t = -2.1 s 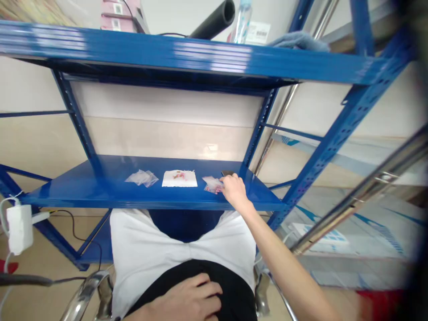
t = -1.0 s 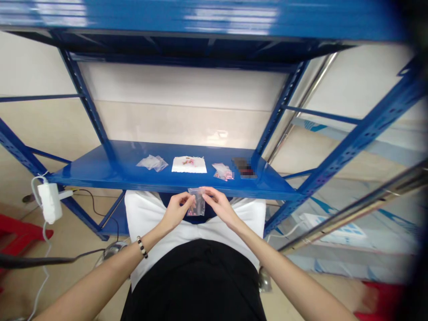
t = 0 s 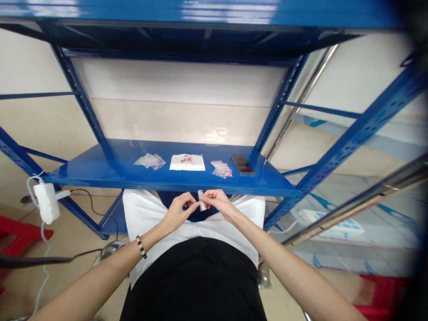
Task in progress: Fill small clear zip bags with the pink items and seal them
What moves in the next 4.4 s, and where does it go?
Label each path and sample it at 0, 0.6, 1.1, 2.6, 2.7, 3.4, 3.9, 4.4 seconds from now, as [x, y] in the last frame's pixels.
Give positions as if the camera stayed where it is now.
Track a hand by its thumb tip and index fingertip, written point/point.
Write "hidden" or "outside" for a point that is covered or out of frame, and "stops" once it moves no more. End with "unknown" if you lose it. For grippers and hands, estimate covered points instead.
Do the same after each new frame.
small clear zip bag: [202, 201] [198, 204] [196, 202] [196, 207] [196, 208] [195, 208] [195, 209] [196, 211]
left hand: [200, 201]/[196, 207] [203, 206]/[199, 210] [198, 210]/[198, 212] [196, 203]/[197, 210] [196, 205]/[197, 211] [199, 206]/[198, 210] [194, 207]/[194, 217] [194, 210]/[195, 215]
right hand: [200, 197]/[202, 201] [198, 202]/[198, 206] [197, 204]/[198, 207] [195, 203]/[196, 202] [195, 204]/[195, 204] [195, 204]/[195, 205] [198, 206]/[196, 209] [199, 209]/[198, 211]

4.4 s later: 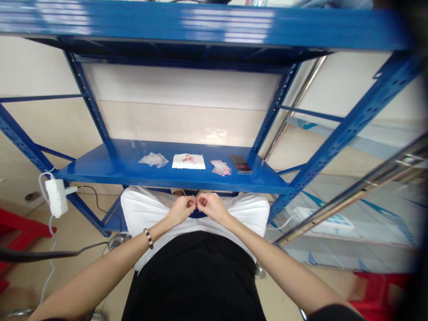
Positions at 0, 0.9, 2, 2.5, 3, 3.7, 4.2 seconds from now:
small clear zip bag: [197, 207] [196, 206] [198, 202] [200, 206] [198, 203] [195, 203] [199, 184]
left hand: [195, 206]/[195, 210] [194, 206]/[194, 210] [198, 206]/[195, 204] [203, 208]/[198, 194] [201, 204]/[205, 202] [194, 203]/[191, 210] [189, 188]/[191, 187]
right hand: [199, 205]/[198, 206] [198, 206]/[199, 209] [203, 204]/[198, 198] [199, 204]/[197, 196] [196, 204]/[194, 194] [202, 202]/[193, 193] [202, 182]/[195, 171]

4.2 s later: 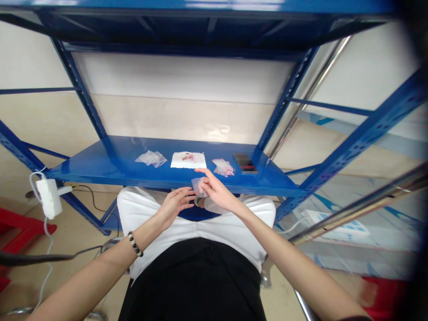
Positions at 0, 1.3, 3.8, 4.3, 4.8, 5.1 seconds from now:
small clear zip bag: [199, 187] [176, 153] hidden hidden hidden [190, 144]
left hand: [188, 190]/[191, 189] [171, 152]/[171, 152] unknown
right hand: [203, 185]/[195, 172] [199, 153]/[200, 145] [198, 155]/[197, 148] [198, 154]/[197, 146] [200, 146]/[194, 145] [193, 149]/[190, 150]

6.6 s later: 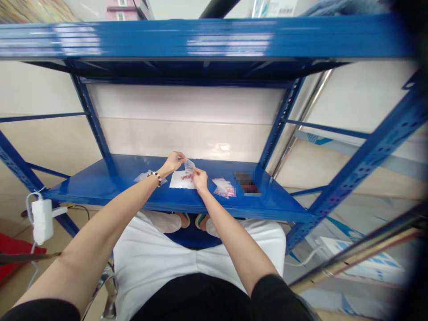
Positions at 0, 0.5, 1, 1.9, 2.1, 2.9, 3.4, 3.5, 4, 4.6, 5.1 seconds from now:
small clear zip bag: [189, 166] [188, 166] [192, 166] [190, 164] [170, 152] [144, 177] [143, 178] [143, 178] hidden hidden hidden
small clear zip bag: hidden hidden hidden hidden hidden [220, 184] [217, 182] [217, 173] [192, 216] [199, 223] [197, 225]
left hand: [186, 160]/[187, 161] [189, 165]/[187, 166] [191, 163]/[190, 164] [184, 165]/[184, 166] [167, 157]/[168, 157] [153, 184]/[153, 187] [194, 254]/[198, 255] [194, 244]/[199, 245] [195, 224]/[203, 225] [195, 225]/[193, 230] [187, 218]/[185, 213]
right hand: [194, 170]/[191, 168] [193, 169]/[190, 168] [194, 171]/[190, 168] [195, 170]/[194, 165] [197, 172]/[197, 163] [224, 173]/[221, 166] [220, 180]/[220, 182] [220, 177]/[219, 179] [198, 230]/[190, 222] [205, 219]/[206, 220] [206, 218]/[206, 219]

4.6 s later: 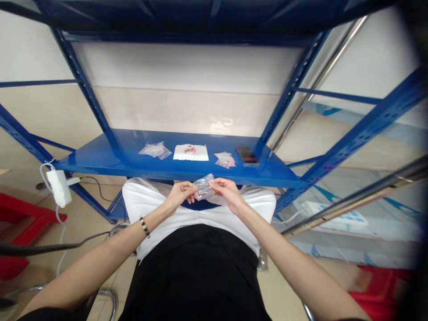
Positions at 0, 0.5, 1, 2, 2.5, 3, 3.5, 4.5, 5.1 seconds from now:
small clear zip bag: [204, 186] [202, 188] [201, 194] [199, 191] [199, 195] [197, 200] [196, 194] [201, 188] [190, 192]
left hand: [200, 188]/[198, 193] [192, 184]/[190, 180] [205, 195]/[201, 202] [204, 195]/[201, 200] [197, 196]/[196, 200] [194, 200]/[192, 203] [191, 196]/[189, 199] [192, 183]/[196, 189] [186, 182]/[194, 183]
right hand: [209, 183]/[210, 185] [210, 183]/[209, 185] [202, 193]/[202, 193] [200, 192]/[200, 195] [200, 196]/[198, 196] [200, 202]/[198, 200] [201, 199]/[204, 199] [207, 194]/[208, 195] [197, 198]/[192, 198]

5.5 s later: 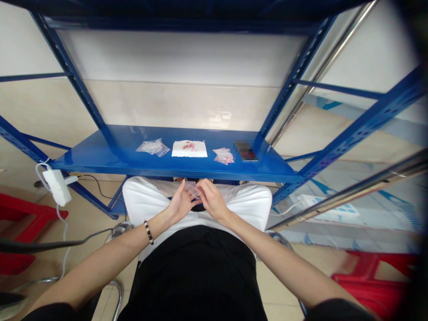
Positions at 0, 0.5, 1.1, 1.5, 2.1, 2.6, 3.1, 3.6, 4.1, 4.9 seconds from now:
small clear zip bag: [193, 191] [183, 172] [179, 148] [177, 138] [184, 131] [181, 127] [177, 130] [178, 127] [184, 138] [150, 144]
left hand: [186, 180]/[197, 182] [176, 163]/[180, 162] unknown
right hand: [201, 190]/[196, 190] [188, 170]/[183, 168] [203, 137]/[202, 131] [197, 141]/[197, 134] [199, 140]/[197, 135] [200, 140]/[200, 136] [200, 142]/[200, 136] [193, 139]/[189, 138] [194, 140]/[192, 134] [193, 141]/[189, 138]

